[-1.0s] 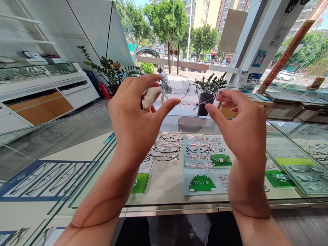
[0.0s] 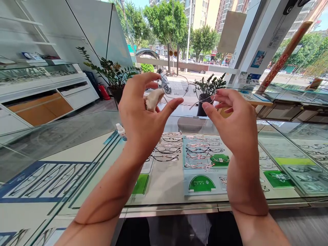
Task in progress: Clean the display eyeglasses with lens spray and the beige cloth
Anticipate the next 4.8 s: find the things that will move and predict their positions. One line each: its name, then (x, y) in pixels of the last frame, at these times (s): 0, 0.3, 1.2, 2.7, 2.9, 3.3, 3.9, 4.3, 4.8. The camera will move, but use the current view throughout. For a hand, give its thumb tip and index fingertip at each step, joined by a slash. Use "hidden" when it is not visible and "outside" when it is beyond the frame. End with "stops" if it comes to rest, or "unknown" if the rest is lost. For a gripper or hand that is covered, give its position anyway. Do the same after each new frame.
thin silver wire-frame eyeglasses: (191, 87) (190, 85) (190, 85) (190, 82) (189, 81) (200, 87) (158, 129) (160, 149) (161, 167)
beige cleaning cloth: (154, 100) (153, 99) (155, 102) (164, 117) (167, 120) (166, 151) (127, 143) hidden hidden
left hand: (178, 111)/(161, 77) (180, 108)/(159, 74) (179, 103)/(156, 71) (175, 91)/(160, 74) (175, 86)/(167, 79) (181, 89)/(189, 105) (155, 121)/(149, 122) (157, 137)/(152, 136) (162, 155)/(160, 151)
right hand: (204, 104)/(213, 93) (223, 92)/(218, 90) (230, 86)/(224, 90) (230, 86)/(217, 90) (222, 90)/(212, 89) (197, 102)/(192, 98) (167, 148)/(165, 150) (169, 165)/(170, 169) (166, 171)/(167, 174)

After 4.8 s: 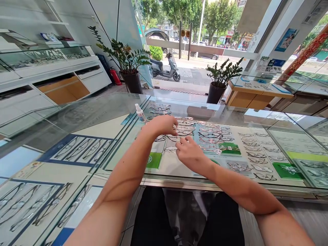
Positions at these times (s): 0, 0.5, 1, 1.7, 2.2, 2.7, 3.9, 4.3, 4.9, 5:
thin silver wire-frame eyeglasses: (174, 146) (175, 145) (181, 147) stops
black-rimmed eyeglasses: (174, 139) (179, 136) (187, 128) (209, 109) (213, 108) (207, 110) (217, 107) (216, 108) (220, 106) (220, 106)
beige cleaning cloth: hidden hidden (159, 136) (188, 126) (191, 120) (186, 120) (165, 124) (161, 123) (159, 121) (159, 120)
small white lens spray bottle: (140, 114) (140, 114) (140, 114) (140, 114) (140, 114) (140, 114) (140, 114) (140, 114) (142, 97) (143, 93)
left hand: (176, 135)/(173, 133) (175, 138)/(177, 137) (184, 134)/(181, 134) (209, 115)/(204, 112) (204, 119)/(200, 116) (199, 113)/(195, 112) (153, 90)/(135, 96) (145, 93)/(133, 97) unknown
right hand: (180, 150)/(180, 153) (179, 145)/(182, 146) (206, 114)/(209, 121) (209, 111)/(207, 113) (219, 108)/(225, 104) (213, 117)/(215, 107) (211, 110)/(207, 111) (210, 111)/(206, 112) (215, 109)/(210, 109) (215, 108)/(209, 109)

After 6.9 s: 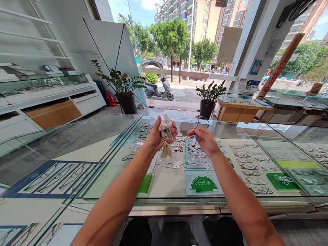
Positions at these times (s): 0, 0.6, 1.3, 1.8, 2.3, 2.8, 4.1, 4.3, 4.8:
black-rimmed eyeglasses: (199, 129) (190, 132) (197, 130) (199, 129) (198, 130) (199, 129) (199, 128) (199, 128) (194, 133)
beige cleaning cloth: (166, 145) (171, 143) (167, 143) (124, 135) (127, 129) (138, 135) (188, 146) (190, 146) (182, 145)
small white lens spray bottle: (167, 127) (175, 132) (172, 128) (135, 118) (132, 129) hidden (134, 131) stops
left hand: (164, 116)/(173, 127) (184, 128)/(179, 137) (179, 126)/(177, 131) (141, 116)/(137, 116) (135, 130)/(130, 129) (140, 122)/(131, 112) (189, 133)/(186, 136) (193, 136)/(190, 137) (188, 132)/(184, 134)
right hand: (194, 130)/(190, 133) (188, 137)/(184, 142) (198, 128)/(193, 130) (201, 125)/(198, 128) (201, 127)/(198, 128) (202, 126)/(199, 128) (199, 126)/(196, 127) (198, 127)/(195, 128) (194, 131)/(192, 136)

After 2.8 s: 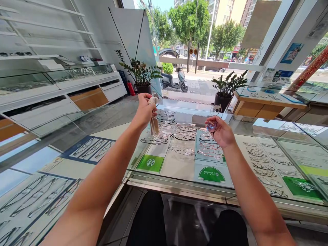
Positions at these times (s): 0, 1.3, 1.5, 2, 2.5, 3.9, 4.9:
black-rimmed eyeglasses: (213, 120) (213, 118) (213, 118) (208, 123) (211, 120) (206, 118) (226, 115)
beige cleaning cloth: (154, 120) (200, 135) (202, 135) (194, 134) (198, 134) (200, 139) (205, 134)
left hand: (157, 109)/(149, 98) (202, 123)/(199, 126) (206, 126)/(203, 127) (201, 122)/(196, 123) (200, 119)/(195, 123) (206, 129)/(201, 133) (207, 129)/(202, 128)
right hand: (216, 117)/(212, 119) (214, 117)/(210, 118) (212, 118)/(209, 118) (208, 121)/(205, 126) (211, 119)/(208, 122) (207, 121)/(203, 123) (227, 112)/(223, 114)

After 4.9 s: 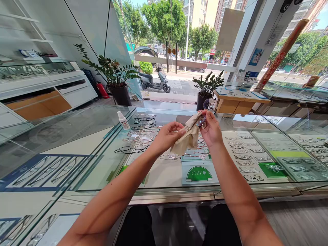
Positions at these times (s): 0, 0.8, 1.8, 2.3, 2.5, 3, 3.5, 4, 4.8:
black-rimmed eyeglasses: (206, 114) (203, 114) (192, 118) (189, 119) (190, 118) (188, 119) stops
beige cleaning cloth: (188, 136) (180, 134) (183, 140) (182, 142) (182, 140) (180, 143) (179, 143) (183, 141) (181, 143)
left hand: (189, 131)/(184, 130) (181, 125)/(178, 119) (188, 128)/(183, 126) (185, 130)/(185, 131) (185, 131)/(187, 127) (187, 131)/(187, 131) (187, 127)/(189, 127) (192, 137)/(193, 131) (190, 129)/(187, 131)
right hand: (207, 111)/(204, 113) (205, 114)/(202, 116) (190, 121)/(187, 123) (188, 122)/(185, 124) (189, 121)/(186, 124) (185, 124)/(181, 125) (185, 125)/(176, 123) (192, 120)/(185, 120) (187, 122)/(177, 121)

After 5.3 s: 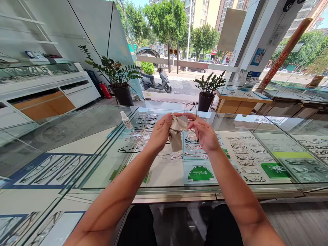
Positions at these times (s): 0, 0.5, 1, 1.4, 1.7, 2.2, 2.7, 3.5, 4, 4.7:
black-rimmed eyeglasses: (192, 122) (190, 121) (208, 112) (212, 112) (210, 112) (188, 125) (187, 127) (184, 128) (178, 133) (191, 122)
beige cleaning cloth: (176, 132) (180, 135) (184, 128) (186, 124) (179, 127) (171, 132) (176, 130) (176, 135) (170, 141) (185, 142)
left hand: (172, 113)/(182, 116) (174, 114)/(184, 115) (184, 123)/(182, 123) (182, 131)/(181, 125) (173, 116)/(171, 124) (170, 112)/(172, 124) (173, 118)/(181, 118) (185, 129)/(180, 124) (174, 114)/(175, 127) (188, 127)/(190, 137)
right hand: (195, 121)/(188, 127) (191, 122)/(184, 125) (210, 115)/(204, 116) (215, 113)/(208, 115) (211, 114)/(204, 115) (187, 125)/(181, 130) (184, 125)/(179, 131) (181, 131)/(177, 141) (175, 136)/(171, 143) (191, 121)/(184, 123)

